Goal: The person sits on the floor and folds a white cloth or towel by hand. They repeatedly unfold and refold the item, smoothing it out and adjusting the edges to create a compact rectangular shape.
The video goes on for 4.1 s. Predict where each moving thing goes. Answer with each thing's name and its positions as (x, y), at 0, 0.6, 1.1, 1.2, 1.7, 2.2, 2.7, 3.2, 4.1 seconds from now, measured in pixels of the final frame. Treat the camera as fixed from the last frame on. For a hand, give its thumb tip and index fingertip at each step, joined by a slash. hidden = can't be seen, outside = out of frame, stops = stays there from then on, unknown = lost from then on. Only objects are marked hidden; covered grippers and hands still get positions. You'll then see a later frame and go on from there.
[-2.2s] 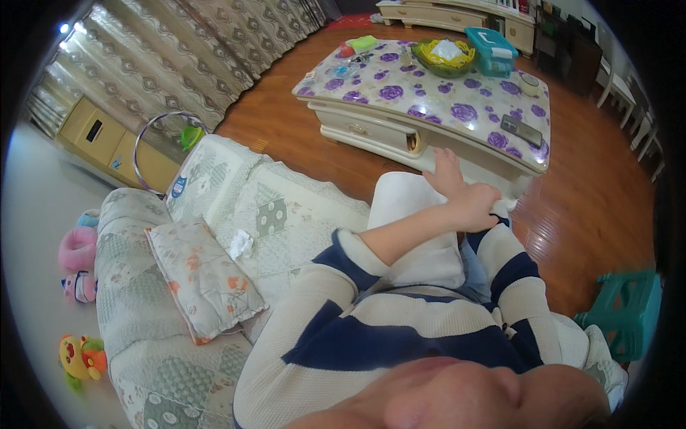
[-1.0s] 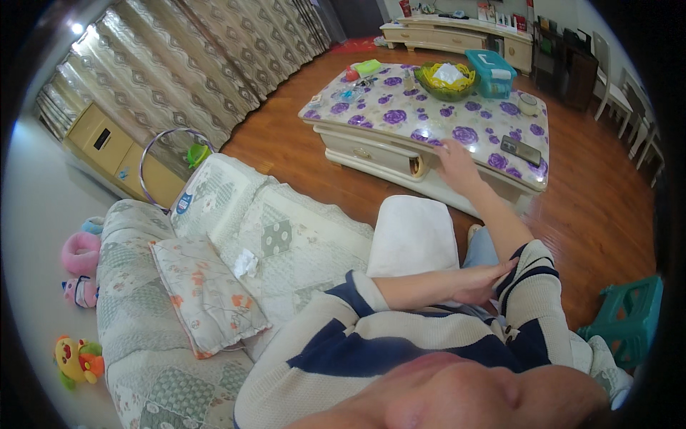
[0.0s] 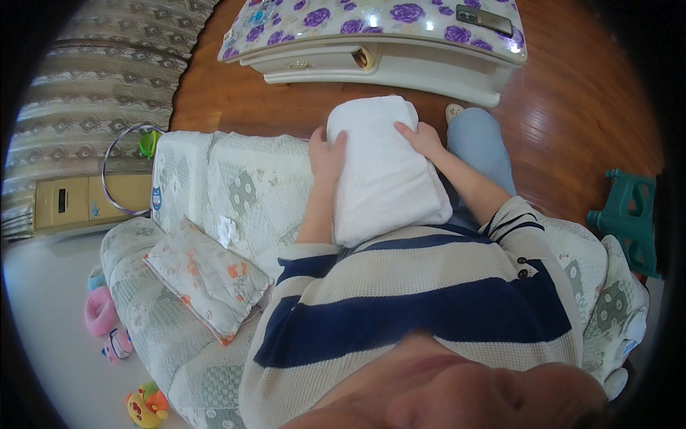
folded white towel: (384, 169) (432, 146) (438, 155) (437, 151) (453, 139) (451, 121) (448, 125) (446, 126) (441, 120)
left hand: (342, 134)/(325, 130) (401, 111)/(390, 102) (420, 120)/(412, 112) (413, 124)/(410, 122) (434, 94)/(450, 110) (446, 100)/(447, 91) (434, 98)/(434, 93) (436, 100)/(439, 97) (450, 98)/(446, 91)
right hand: (394, 126)/(412, 133) (461, 104)/(471, 102) (417, 68)/(423, 50) (410, 101)/(416, 93) (433, 103)/(437, 99) (431, 82)/(435, 65) (399, 88)/(402, 75) (400, 81)/(402, 71) (428, 84)/(438, 83)

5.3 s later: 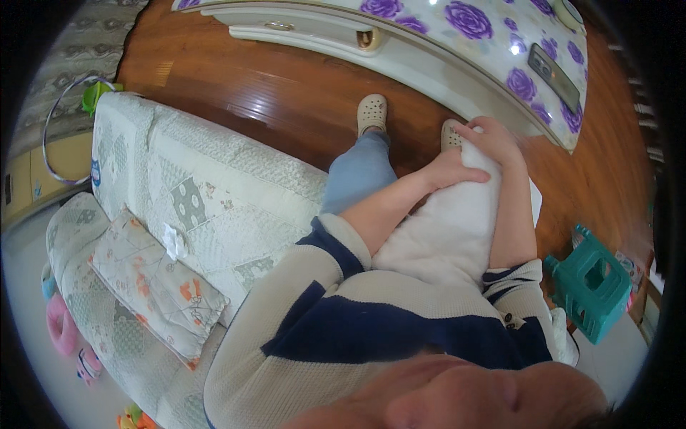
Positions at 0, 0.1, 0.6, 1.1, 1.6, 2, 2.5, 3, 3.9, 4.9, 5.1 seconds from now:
folded white towel: (456, 225) (455, 223) (457, 221) (453, 217) (450, 217) (444, 213) (444, 229) (378, 229) (391, 258) (391, 246) (391, 250)
left hand: (486, 179)/(489, 160) (488, 179)/(490, 162) (488, 177)/(490, 160) (485, 176)/(488, 156) (467, 201)/(463, 177) (440, 251)/(440, 199) (424, 232)/(427, 188) (344, 237)/(342, 208) (370, 297)/(380, 281) (389, 291)/(410, 281) (336, 276)/(336, 254)
right hand: (458, 129)/(470, 131) (459, 127)/(471, 131) (460, 126)/(469, 128) (459, 125)/(468, 127) (459, 110)/(461, 117) (469, 127)/(474, 112) (487, 229)/(506, 203) (414, 231)/(420, 201) (458, 265)/(434, 241) (431, 271)/(418, 249) (430, 273)/(420, 246)

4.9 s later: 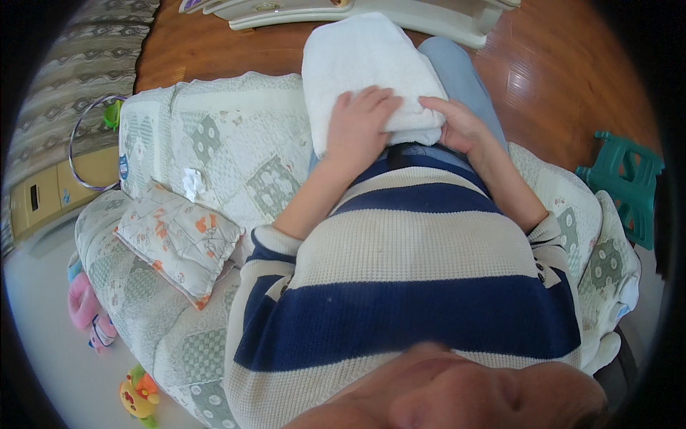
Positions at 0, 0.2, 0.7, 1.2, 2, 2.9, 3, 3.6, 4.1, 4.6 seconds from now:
folded white towel: (371, 79) (371, 82) outside (431, 95) (437, 94) (430, 99) (428, 99) (430, 98) (431, 88) (421, 97)
left hand: (386, 130)/(398, 102) (328, 123)/(319, 88) (288, 21)/outside (374, 154)/(387, 121) (459, 120)/(470, 92) (455, 124)/(469, 97) (454, 123)/(468, 96) (388, 51)/(374, 41) (384, 34)/(386, 46) (380, 49)/(356, 37)
right hand: (420, 98)/(410, 100) (417, 94)/(408, 93) outside (481, 142)/(473, 134) (432, 33)/(425, 11) (440, 34)/(438, 39) (449, 39)/(442, 44) (471, 54)/(460, 67) (459, 48)/(457, 45) (450, 55)/(454, 56)

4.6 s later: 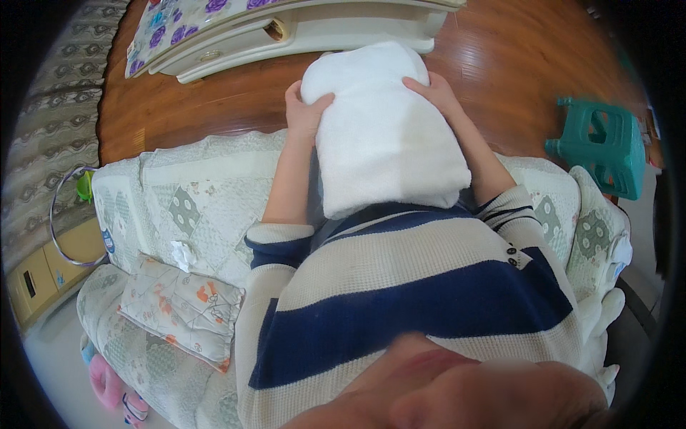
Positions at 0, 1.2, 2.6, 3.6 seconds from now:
left hand: (331, 93)/(305, 82) (388, 55)/(405, 52) (414, 47)/(406, 33) (397, 44)/(393, 32)
right hand: (402, 80)/(406, 77) (413, 65)/(407, 63) (411, 61)/(402, 65) (399, 47)/(392, 54)

